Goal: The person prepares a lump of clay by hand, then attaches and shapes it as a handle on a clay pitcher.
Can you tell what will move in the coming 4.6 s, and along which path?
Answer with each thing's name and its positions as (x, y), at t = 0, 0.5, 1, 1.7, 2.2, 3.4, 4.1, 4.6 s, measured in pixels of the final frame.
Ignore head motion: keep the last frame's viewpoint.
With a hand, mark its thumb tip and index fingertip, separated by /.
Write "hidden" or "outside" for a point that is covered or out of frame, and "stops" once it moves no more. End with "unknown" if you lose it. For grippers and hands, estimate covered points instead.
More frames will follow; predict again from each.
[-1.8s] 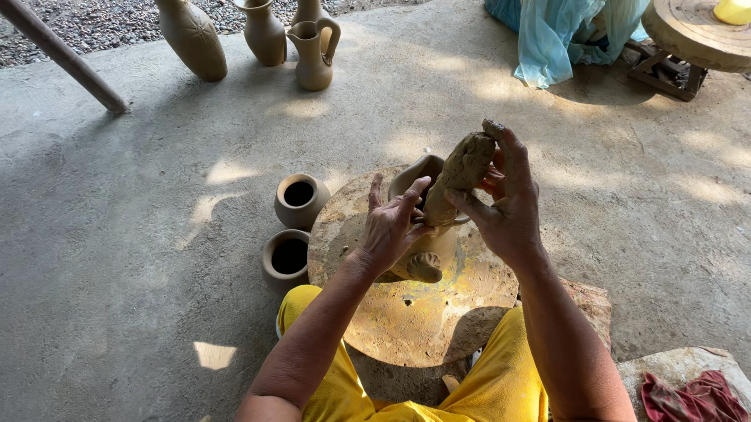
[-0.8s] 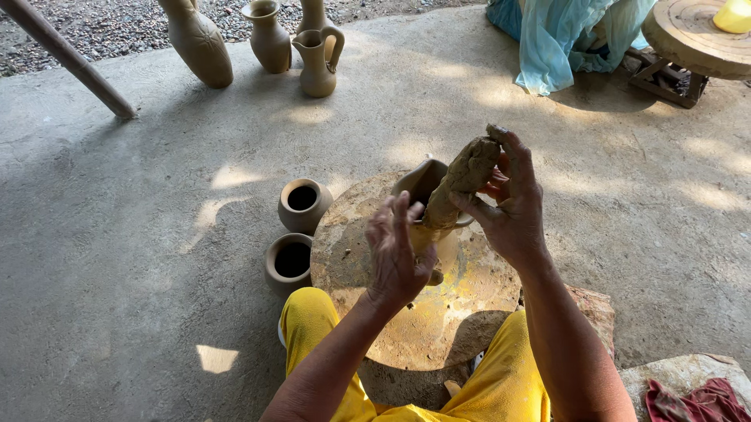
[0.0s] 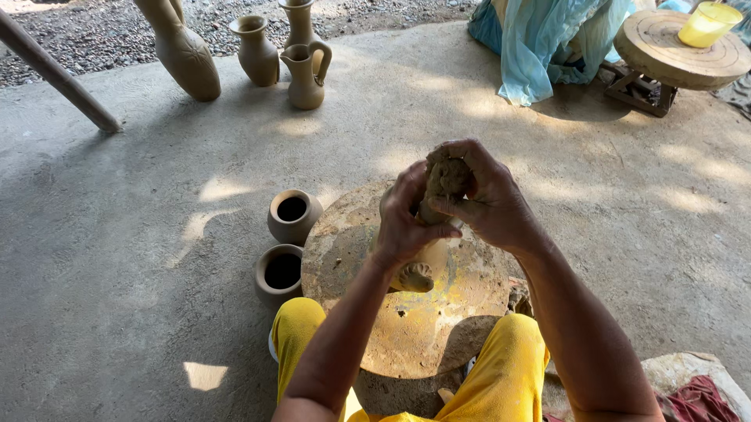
thick clay coil handle: (445, 188) (446, 196) (455, 193) (450, 195) (446, 198) (451, 201) (456, 195) (458, 197)
left hand: (463, 231)/(428, 160) (476, 230)/(456, 165) (478, 221)/(442, 106) (457, 246)/(445, 154) (472, 238)/(410, 180) (488, 240)/(433, 168) (494, 211)/(442, 120) (485, 245)/(445, 118)
right hand: (428, 201)/(438, 161) (436, 201)/(429, 165) (442, 189)/(435, 176) (448, 190)/(443, 171) (447, 186)/(444, 167) (451, 199)/(447, 178) (447, 193)/(442, 170) (455, 196)/(455, 179)

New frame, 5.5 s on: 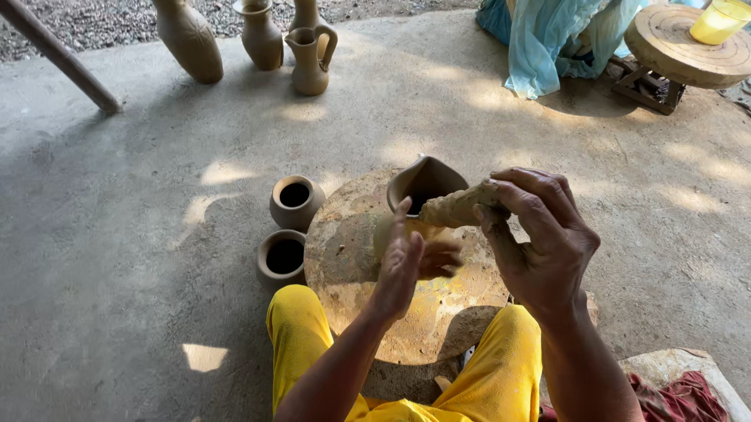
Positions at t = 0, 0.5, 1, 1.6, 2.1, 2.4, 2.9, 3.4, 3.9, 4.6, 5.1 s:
thick clay coil handle: (462, 207) (473, 238) (454, 246) (453, 241) (447, 240) (443, 239) (454, 239) (450, 242) (448, 245) (445, 235) (444, 237)
left hand: (410, 229)/(399, 202) (386, 195)/(405, 183) (425, 226)/(423, 188) (439, 248)/(431, 197) (439, 260)/(424, 205) (404, 282)/(395, 252) (435, 280)/(416, 244) (430, 281)/(414, 246) (433, 279)/(413, 247) (481, 264)/(436, 214) (466, 263)/(447, 215)
right hand: (477, 205)/(488, 187) (480, 283)/(501, 271) (444, 310)/(464, 279) (436, 290)/(454, 269) (432, 286)/(447, 269) (427, 293)/(438, 267) (436, 280)/(464, 248) (429, 279)/(459, 249) (432, 280)/(464, 252) (434, 300)/(437, 272) (422, 305)/(445, 267)

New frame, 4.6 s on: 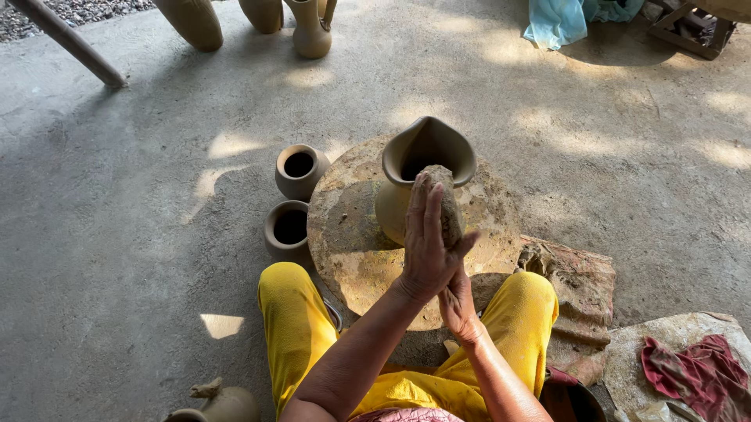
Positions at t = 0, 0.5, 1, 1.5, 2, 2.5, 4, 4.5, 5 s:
thick clay coil handle: (447, 209) (446, 210) (426, 209) (413, 209) (398, 212) (400, 213) (436, 206) (450, 203) (455, 207)
left hand: (482, 238)/(433, 188) (467, 237)/(445, 189) (459, 245)/(409, 207) (428, 251)/(383, 210) (399, 252)/(398, 238) (419, 258)/(378, 224) (425, 252)/(389, 207) (427, 277)/(408, 245) (430, 276)/(401, 228)
right hand: (439, 274)/(442, 245) (426, 280)/(449, 240) (451, 267)/(486, 230) (451, 272)/(465, 239) (412, 278)/(422, 235) (414, 266)/(418, 226) (434, 254)/(443, 217) (436, 251)/(446, 229) (441, 250)/(452, 227)

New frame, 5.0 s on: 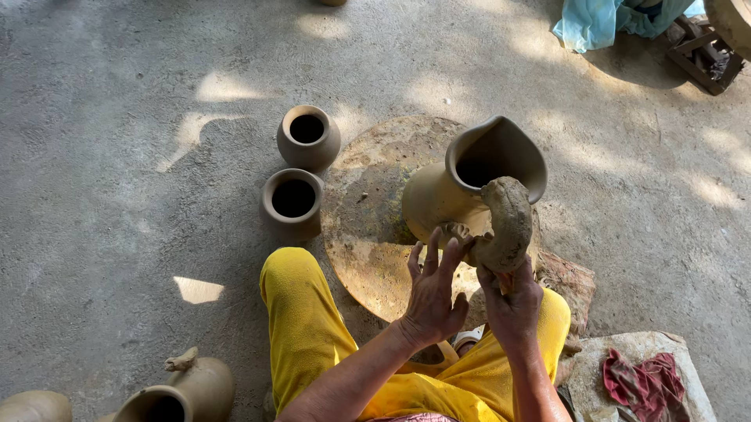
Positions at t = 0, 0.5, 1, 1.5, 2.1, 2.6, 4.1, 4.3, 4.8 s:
thick clay coil handle: (509, 224) (515, 223) (520, 225) (520, 225) (522, 227) (520, 224) (517, 223) (502, 217) (480, 212)
left hand: (462, 290)/(448, 236) (462, 286)/(451, 223) (466, 283)/(475, 221) (470, 279)/(481, 221) (458, 289)/(479, 241) (464, 276)/(482, 218) (466, 291)/(465, 232) (488, 279)/(465, 214) (482, 270)/(452, 217)
right hand: (482, 266)/(498, 244) (489, 269)/(501, 245) (501, 269)/(519, 242) (500, 269)/(518, 242) (501, 268)/(518, 244) (498, 267)/(515, 242) (511, 278)/(556, 234) (557, 286)/(565, 251) (476, 300)/(488, 273)

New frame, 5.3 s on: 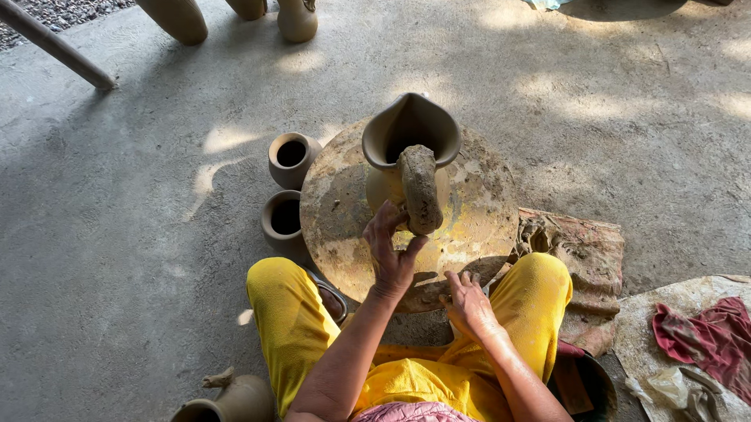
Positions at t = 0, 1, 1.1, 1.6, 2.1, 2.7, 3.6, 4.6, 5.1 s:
thick clay coil handle: (421, 190) (365, 188) (364, 185) (345, 180) (339, 173) stops
wide-spouted clay pitcher: (408, 162) (402, 170) (401, 172) (394, 176) stops
clay-stained round pottery wheel: (410, 212) (406, 218) (405, 218) (400, 221) (392, 221) stops
left hand: (429, 235)/(388, 200) (392, 233)/(340, 204) (385, 226)/(337, 199) (363, 216)/(316, 194) (314, 210)/(324, 185) (311, 212)/(321, 184) (303, 198)/(310, 162) (298, 194)/(311, 158) (307, 194)/(317, 160)
right hand: (444, 298)/(453, 271) (398, 333)/(397, 302) (396, 332)/(392, 305) (393, 323)/(390, 295) (371, 241)/(361, 191) (355, 245)/(361, 198) (342, 243)/(349, 194) (345, 245)/(354, 200) (349, 243)/(363, 189)

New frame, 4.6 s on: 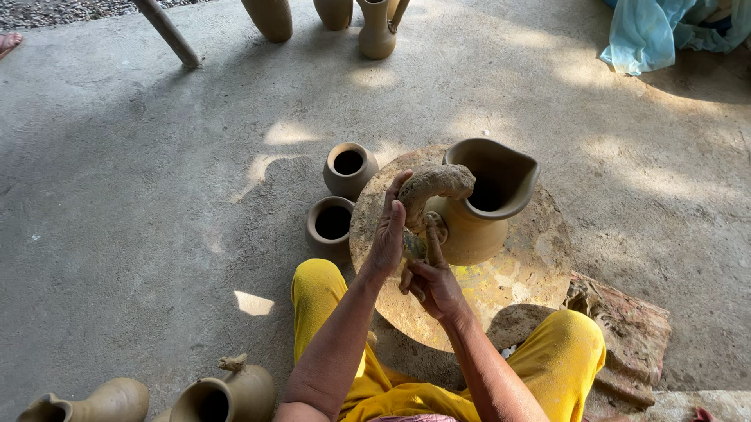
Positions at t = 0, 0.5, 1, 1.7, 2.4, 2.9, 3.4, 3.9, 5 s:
thick clay coil handle: (427, 185) (430, 187) (431, 188) (432, 188) (430, 188) (430, 191) (427, 190) (430, 193) (475, 215)
left hand: (394, 202)/(408, 172) (400, 204)/(411, 175) (405, 201)/(416, 174) (404, 204)/(416, 175) (427, 232)/(417, 214) (434, 235)/(406, 206) (436, 244)/(393, 204) (442, 249)/(399, 205) (430, 286)/(420, 241)
right hand: (412, 260)/(427, 220) (416, 260)/(448, 213) (411, 272)/(439, 227) (425, 258)/(440, 217) (448, 309)/(455, 276) (472, 312)/(482, 280) (467, 314)/(498, 280) (478, 305)/(511, 276) (454, 290)/(481, 250)

